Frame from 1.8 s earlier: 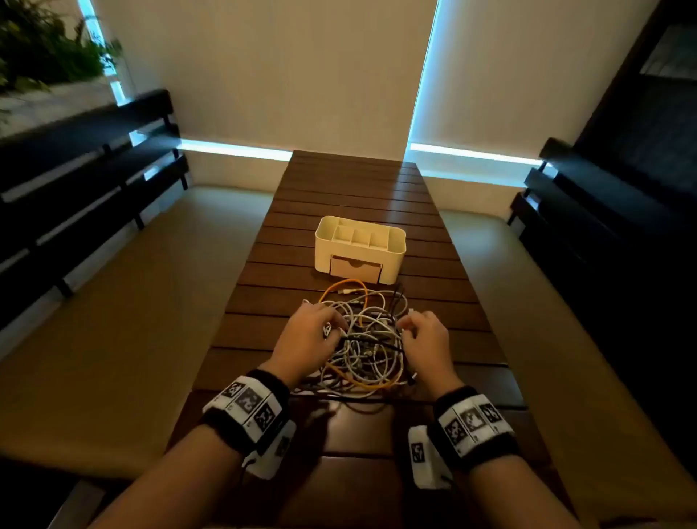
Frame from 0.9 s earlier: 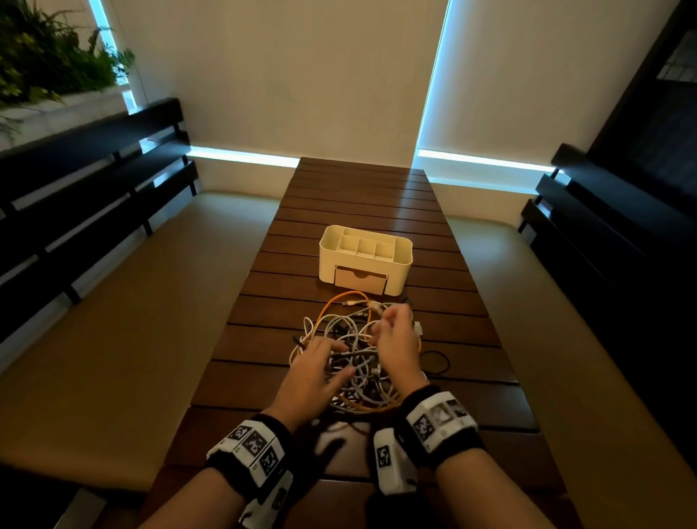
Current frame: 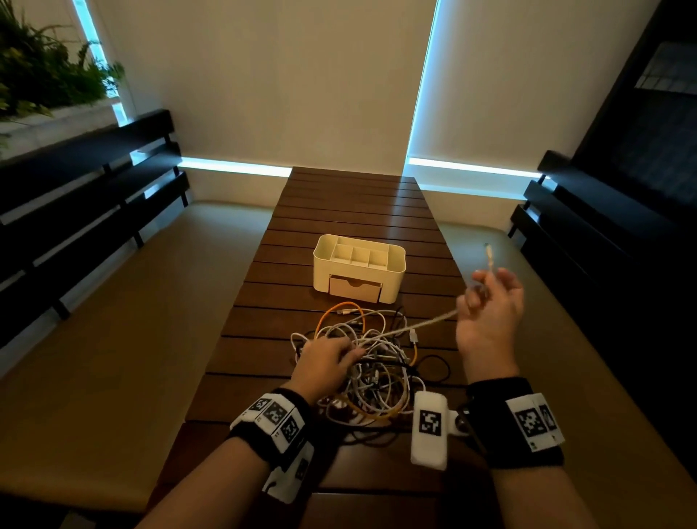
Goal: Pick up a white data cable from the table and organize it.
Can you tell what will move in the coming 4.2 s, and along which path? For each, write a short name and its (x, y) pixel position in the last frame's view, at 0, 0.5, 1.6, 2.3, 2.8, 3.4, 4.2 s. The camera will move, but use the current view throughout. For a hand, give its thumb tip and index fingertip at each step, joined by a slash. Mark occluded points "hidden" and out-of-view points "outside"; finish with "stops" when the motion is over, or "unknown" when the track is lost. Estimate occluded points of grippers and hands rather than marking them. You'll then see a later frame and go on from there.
tangled bunch of white, orange and black cables: (366, 369) (363, 370) (358, 368) (364, 359) (360, 369) (353, 377) (358, 377)
white data cable: (449, 314) (367, 342) (357, 354) (372, 313) (400, 314) (459, 343) (399, 299)
left hand: (362, 346)/(358, 360) (363, 352)/(359, 357) (349, 355)/(356, 352) (374, 346)/(362, 314) (374, 341)/(365, 326) (375, 354)/(371, 346) (333, 321)/(340, 318)
right hand: (481, 271)/(492, 266) (362, 342)/(363, 350) (356, 362)/(339, 340) (367, 316)/(367, 317) (386, 310)/(384, 321) (365, 345)/(392, 337) (388, 291)/(372, 307)

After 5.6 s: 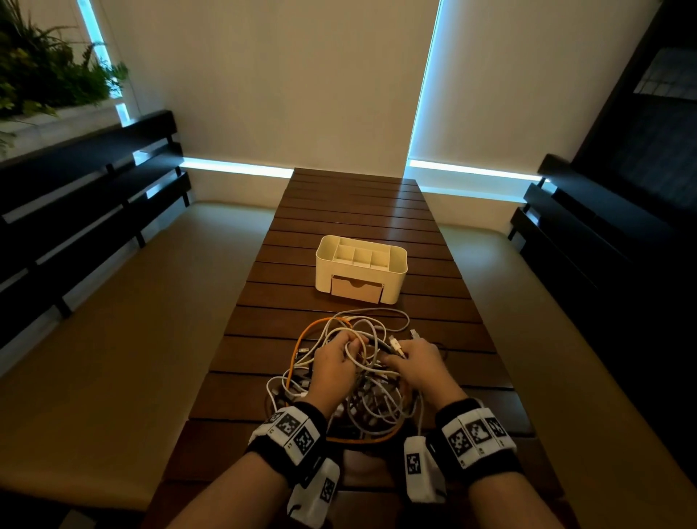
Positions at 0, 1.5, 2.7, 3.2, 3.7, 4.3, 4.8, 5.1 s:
tangled bunch of white, orange and black cables: (354, 380) (359, 385) (351, 382) (339, 379) (340, 378) (354, 376) (356, 382) (356, 384)
white data cable: (399, 351) (384, 327) (388, 341) (396, 365) (387, 357) (398, 353) stops
left hand: (356, 337)/(369, 343) (379, 339)/(376, 349) (374, 323)/(379, 313) (392, 381)/(386, 371) (389, 373)/(398, 354) (397, 351)/(401, 345) (392, 341)/(374, 357) (394, 345)/(388, 364)
right hand: (381, 356)/(390, 367) (370, 331)/(365, 308) (418, 329)/(442, 274) (382, 364)/(398, 374) (384, 345)/(391, 367) (396, 348)/(392, 365) (408, 353)/(394, 340) (402, 361)/(399, 350)

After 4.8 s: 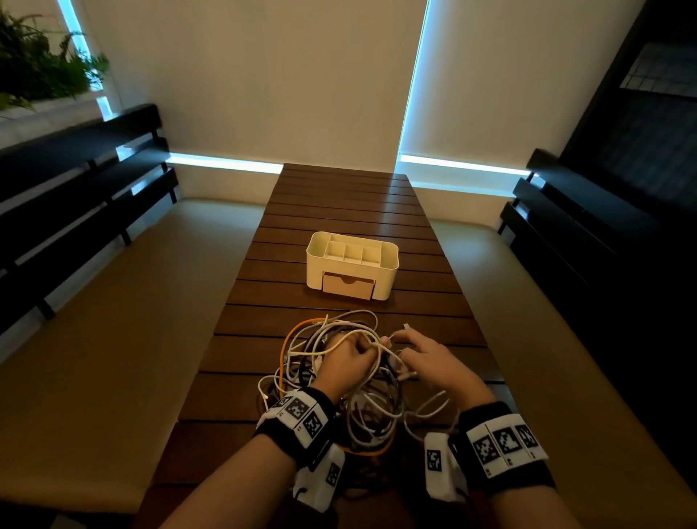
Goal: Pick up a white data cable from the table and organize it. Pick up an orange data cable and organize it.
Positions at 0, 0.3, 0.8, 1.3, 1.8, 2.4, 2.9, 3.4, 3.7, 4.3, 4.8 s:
tangled bunch of white, orange and black cables: (348, 380) (348, 382) (349, 383) (347, 385) (354, 388) (362, 394) (354, 390) (351, 387) (352, 386) (356, 394) (357, 384)
white data cable: (390, 353) (391, 351) (397, 357) (374, 343) (375, 311) (380, 311) (349, 315) (362, 342) (355, 328) (358, 311) (300, 281)
left hand: (384, 338)/(366, 354) (386, 342)/(380, 361) (372, 356)/(371, 363) (372, 356)/(374, 353) (337, 307)/(343, 326) (370, 295)/(386, 322) (366, 309)/(362, 333) (372, 341)/(377, 356) (363, 323)/(380, 327) (371, 307)/(392, 312) (309, 269)/(326, 285)
right hand: (399, 350)/(386, 336) (394, 357)/(391, 347) (415, 352)/(411, 348) (369, 351)/(372, 339) (398, 357)/(416, 344) (389, 314)/(396, 298) (385, 346)/(389, 353) (402, 309)/(398, 302) (420, 262)/(411, 245) (371, 315)/(382, 320) (405, 349)/(405, 362)

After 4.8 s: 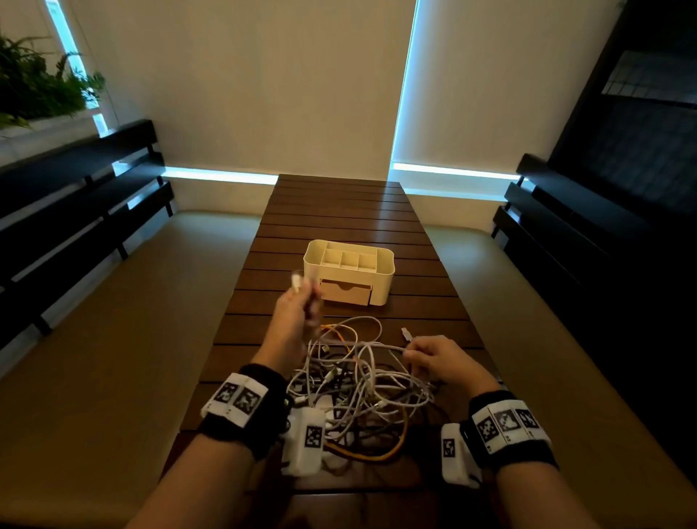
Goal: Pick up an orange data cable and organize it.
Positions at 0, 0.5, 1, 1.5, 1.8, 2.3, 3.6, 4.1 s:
tangled bunch of white, orange and black cables: (357, 387) (359, 391) (359, 392) (360, 396) (362, 392) (359, 397) (349, 396) (347, 398)
white data cable: (298, 288) (351, 315) (327, 319) (377, 335) (337, 276) (390, 333) (270, 296) (302, 322)
left hand: (307, 276)/(323, 291) (373, 312)/(376, 332) (334, 341)/(314, 299) (385, 331)/(371, 342) (343, 261)/(346, 271) (399, 338)/(402, 320) (274, 299)/(265, 289) (311, 307)/(313, 339)
right hand: (402, 352)/(403, 365) (383, 342)/(384, 357) (394, 352)/(396, 373) (381, 352)/(375, 361) (399, 366)/(393, 373) (394, 338)/(386, 339) (347, 388)/(346, 397) (391, 352)/(397, 346)

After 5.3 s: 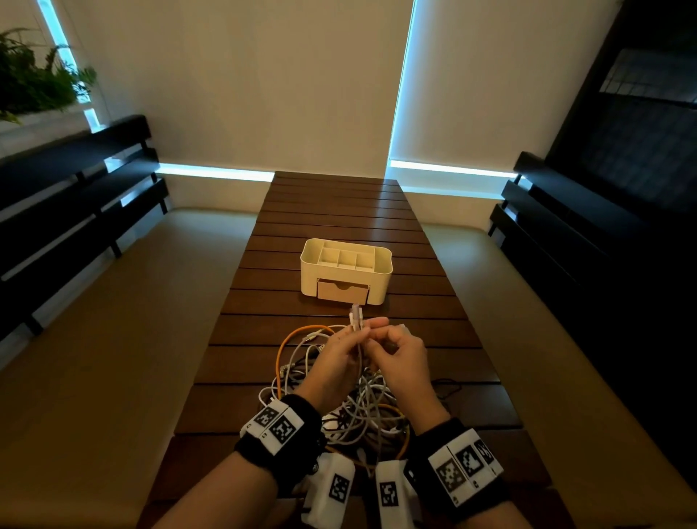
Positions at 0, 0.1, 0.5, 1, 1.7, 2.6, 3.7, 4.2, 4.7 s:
tangled bunch of white, orange and black cables: (354, 397) (354, 397) (354, 397) (358, 402) (357, 403) (360, 402) (361, 403) (365, 399) (370, 394)
white data cable: (356, 321) (357, 321) (357, 322) (314, 321) (352, 325) (381, 315) (327, 293) (382, 321) (450, 296)
left hand: (364, 324)/(386, 324) (355, 311)/(386, 325) (354, 314)/(384, 321) (296, 288)/(315, 312) (348, 312)/(356, 335) (377, 359)/(376, 345) (352, 294)/(364, 295) (384, 350)/(386, 340) (356, 363)/(359, 350)
right hand: (364, 337)/(361, 337) (362, 339)/(359, 338) (366, 337)/(362, 331) (379, 380)/(386, 396) (378, 354)/(378, 361) (393, 321)/(386, 329) (371, 368)/(365, 365) (390, 329)/(390, 329) (463, 279)/(463, 284)

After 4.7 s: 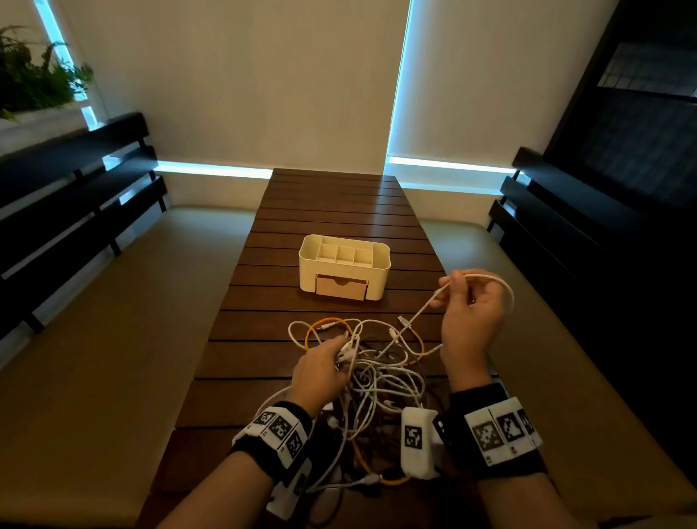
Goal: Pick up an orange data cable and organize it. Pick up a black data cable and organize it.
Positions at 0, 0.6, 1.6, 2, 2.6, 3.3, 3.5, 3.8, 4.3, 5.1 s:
tangled bunch of white, orange and black cables: (368, 387) (367, 394) (361, 402) (363, 392) (362, 390) (365, 394) (363, 394) (354, 390) stops
white data cable: (446, 289) (413, 293) (347, 305) (399, 341) (395, 351) (410, 310) (416, 303) (397, 320) (323, 364) (313, 319)
left hand: (354, 357)/(357, 344) (381, 340)/(378, 346) (358, 294)/(361, 298) (383, 348)/(375, 339) (371, 362)/(361, 347) (348, 341)/(343, 364) (355, 345)/(340, 359) (315, 288)/(307, 296) (320, 364)/(309, 371) (323, 304)/(324, 333)
right hand: (458, 272)/(458, 276) (407, 280)/(408, 281) (343, 371)/(342, 365) (380, 331)/(377, 333) (391, 332)/(384, 336) (415, 305)/(402, 308) (415, 287)/(399, 293) (381, 320)/(368, 327) (333, 387)/(324, 390) (391, 400)/(398, 390)

